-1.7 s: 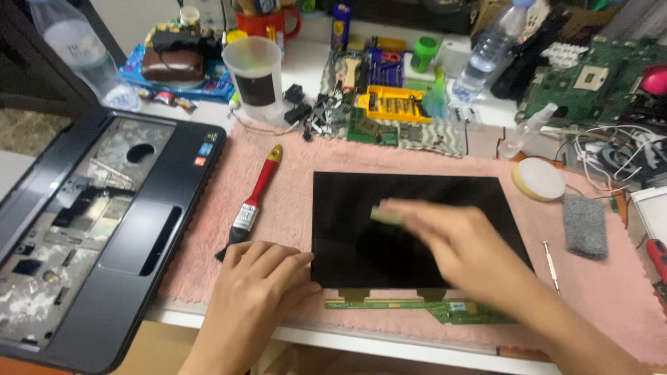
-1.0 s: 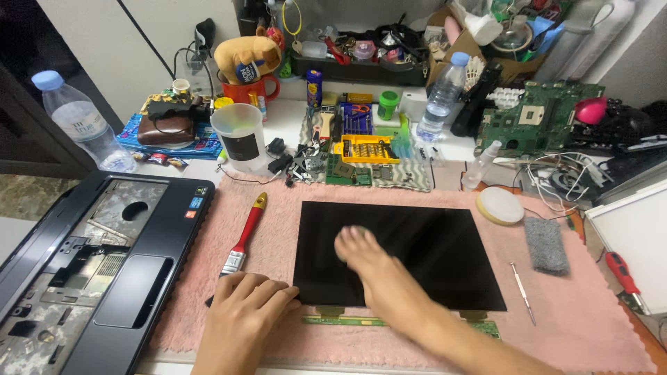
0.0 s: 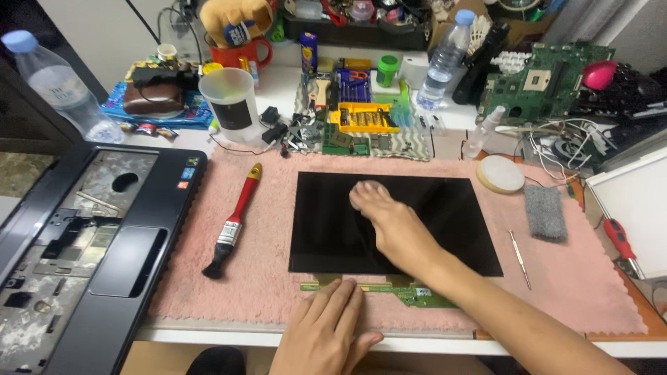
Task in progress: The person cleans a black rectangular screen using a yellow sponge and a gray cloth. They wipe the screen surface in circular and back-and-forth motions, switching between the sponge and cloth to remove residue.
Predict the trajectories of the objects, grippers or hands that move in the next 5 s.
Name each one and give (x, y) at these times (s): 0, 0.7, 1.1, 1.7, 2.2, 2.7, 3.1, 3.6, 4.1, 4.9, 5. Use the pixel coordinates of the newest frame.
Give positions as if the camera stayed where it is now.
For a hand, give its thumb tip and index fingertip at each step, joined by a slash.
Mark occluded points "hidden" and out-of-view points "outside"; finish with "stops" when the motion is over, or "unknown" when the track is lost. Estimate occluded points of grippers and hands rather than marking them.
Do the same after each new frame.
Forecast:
round yellow sponge: (368, 195) (406, 170) (405, 207) (443, 180) (446, 237) (481, 182) (469, 218) (469, 236) (289, 244) (423, 252) (453, 253)
left hand: (384, 332)/(359, 288) (382, 336)/(363, 287) (383, 339)/(363, 286) (386, 328)/(364, 281) (398, 339)/(362, 273) (404, 330)/(359, 273) (405, 331)/(364, 271) (386, 338)/(353, 294) (367, 339)/(336, 297) stops
right hand: (379, 215)/(350, 194) (411, 186)/(391, 168) (408, 229)/(385, 204) (452, 186)/(431, 174) (452, 264)/(427, 235) (496, 190)/(474, 176) (489, 240)/(454, 218) (484, 236)/(469, 219) (308, 275)/(277, 264) (448, 279)/(412, 266) (482, 283)/(442, 266)

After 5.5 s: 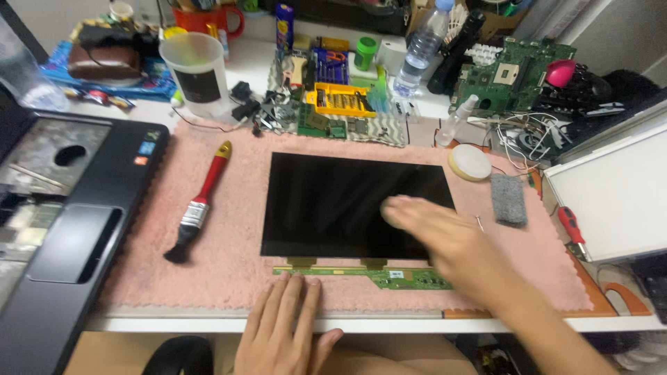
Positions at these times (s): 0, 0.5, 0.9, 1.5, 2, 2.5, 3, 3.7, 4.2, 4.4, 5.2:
round yellow sponge: (397, 211) (303, 226) (439, 228) (294, 212) (436, 214) (284, 193) (435, 193) (318, 169) (441, 180) (407, 200) (246, 176)
left hand: (343, 331)/(315, 281) (296, 303)/(314, 287) (334, 337)/(308, 285) (331, 333)/(311, 284) (337, 335)/(315, 286) (335, 336)/(313, 287) (342, 331)/(315, 282) (337, 333)/(314, 282) (323, 307)/(312, 276) (348, 259)/(340, 224) (231, 169)/(221, 144)
right hand: (446, 242)/(389, 214) (317, 260)/(278, 232) (449, 254)/(424, 225) (309, 244)/(272, 220) (441, 234)/(422, 211) (294, 217)/(260, 197) (440, 211)/(425, 190) (321, 187)/(298, 170) (456, 177)/(441, 162) (432, 194)/(415, 176) (503, 195)/(524, 187)

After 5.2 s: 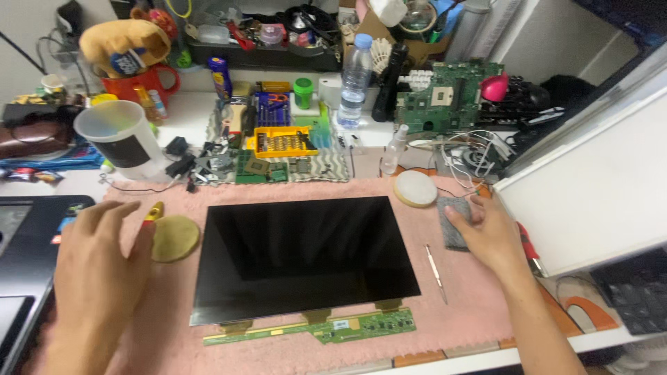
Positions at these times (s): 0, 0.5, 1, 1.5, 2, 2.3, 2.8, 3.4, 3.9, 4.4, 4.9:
gray cloth: (454, 223) (428, 207) (247, 262) (234, 283) (238, 182) (216, 196) (218, 197) (219, 201) (217, 230) (213, 278) (217, 268)
left hand: (149, 228)/(137, 203) (193, 285)/(192, 264) (180, 290)/(237, 285) (229, 307)/(194, 264) (188, 313)/(176, 302) (173, 309)/(170, 305) (191, 314)/(189, 311) (177, 315)/(175, 306) (168, 318)/(162, 282) (143, 319)/(154, 282) (151, 313)/(161, 288)
right hand: (448, 210)/(471, 198) (420, 200)/(418, 180) (252, 260)/(233, 263) (232, 281)/(223, 270) (230, 181)/(233, 171) (217, 201)/(209, 195) (222, 206)/(220, 202) (226, 209)/(219, 205) (223, 235)/(217, 235) (220, 285)/(209, 284) (226, 264)/(218, 267)

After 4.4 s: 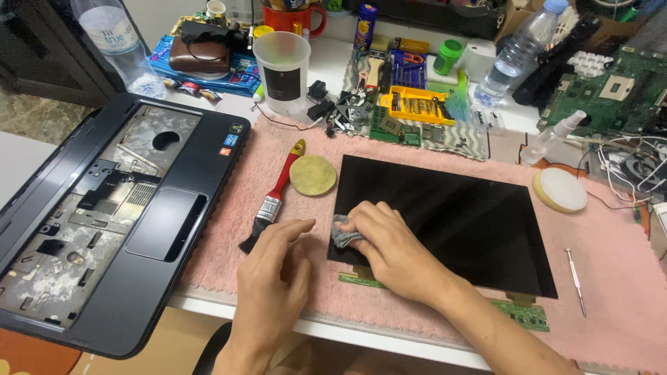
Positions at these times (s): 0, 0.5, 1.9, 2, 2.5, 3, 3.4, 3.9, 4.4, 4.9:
gray cloth: (345, 232) (365, 225) (406, 179) (417, 148) (398, 198) (416, 275) (431, 169) (433, 236) (498, 187) (464, 229)
left hand: (295, 254)/(313, 223) (305, 250)/(318, 230) (317, 263)/(329, 236) (320, 264)/(330, 235) (322, 267)/(329, 240) (347, 276)/(348, 257) (408, 314)/(403, 285) (420, 330)/(413, 291) (436, 334)/(431, 294) (435, 330)/(429, 289)
right hand: (352, 241)/(343, 237) (378, 224)/(366, 225) (428, 190)/(410, 174) (425, 159)/(409, 135) (411, 211)/(389, 187) (427, 282)/(401, 273) (445, 181)/(422, 158) (451, 250)/(420, 222) (513, 196)/(487, 167) (481, 244)/(451, 218)

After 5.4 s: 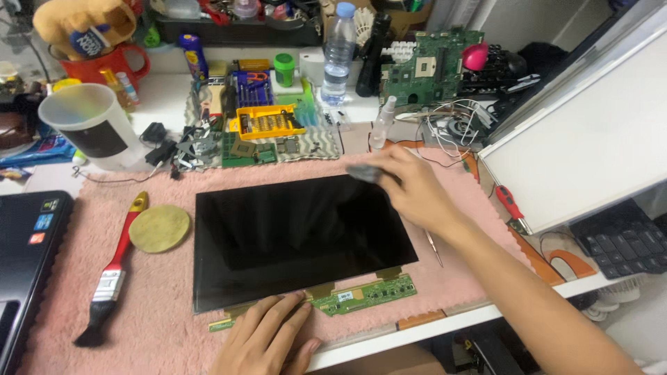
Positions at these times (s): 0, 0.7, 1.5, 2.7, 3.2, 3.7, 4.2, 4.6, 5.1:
gray cloth: (366, 173) (415, 262) (208, 279) (394, 229) (340, 208) (207, 248) (349, 212) (390, 198) (200, 221)
left hand: (319, 336)/(306, 304) (303, 339)/(295, 316) (229, 354)/(222, 346) (237, 350)/(231, 337) (238, 358)/(224, 330) (238, 359)/(220, 330) (239, 359)/(226, 331) (240, 362)/(227, 335) (237, 371)/(225, 341)
right hand: (380, 174)/(359, 162) (435, 263)/(396, 259) (200, 248)/(215, 239) (405, 212)/(408, 205) (331, 178)/(353, 172) (218, 226)/(210, 203) (360, 199)/(359, 183) (390, 175)/(399, 171) (192, 197)/(199, 189)

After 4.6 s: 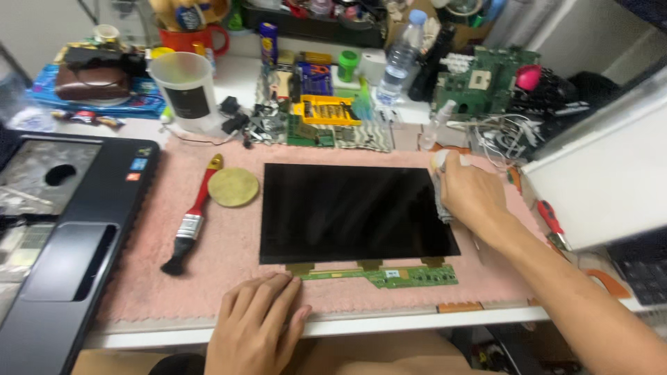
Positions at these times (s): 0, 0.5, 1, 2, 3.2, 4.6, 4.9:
gray cloth: (441, 195) (270, 186) (354, 185) (389, 182) (295, 227) (342, 231) (341, 238)
left hand: (308, 306)/(298, 281) (305, 313)/(296, 286) (305, 310)/(297, 282) (309, 310)/(298, 284) (311, 245)/(273, 205) (344, 252)/(322, 213) (332, 242)/(324, 219)
right hand: (446, 172)/(454, 170) (268, 163)/(273, 158) (365, 170)/(366, 149) (368, 172)/(380, 167) (305, 239)/(303, 229) (354, 244)/(352, 224) (348, 263)/(353, 219)

